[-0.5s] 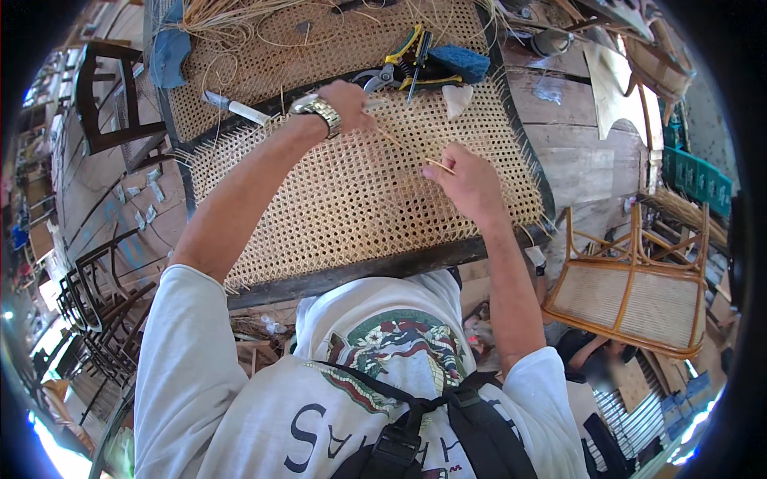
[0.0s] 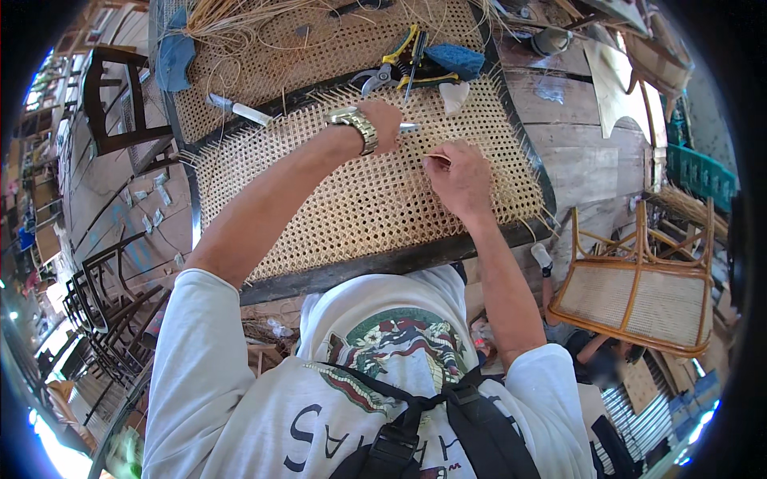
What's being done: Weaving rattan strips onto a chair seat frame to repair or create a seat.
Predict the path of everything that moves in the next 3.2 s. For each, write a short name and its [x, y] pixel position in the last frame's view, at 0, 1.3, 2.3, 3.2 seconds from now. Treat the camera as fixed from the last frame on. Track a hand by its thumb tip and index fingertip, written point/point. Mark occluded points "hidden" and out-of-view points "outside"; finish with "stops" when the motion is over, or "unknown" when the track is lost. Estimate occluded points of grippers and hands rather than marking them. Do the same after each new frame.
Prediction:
small metal blade tool: [406, 127] [241, 175] [344, 417] outside
thin rattan strip: [419, 153] [374, 129] [344, 125] hidden
left hand: [398, 150]/[382, 134] [258, 171]/[243, 167] [366, 437]/[368, 414] unknown
right hand: [429, 162]/[436, 157] [419, 154]/[418, 139] [398, 187]/[400, 159] [411, 176]/[415, 158]

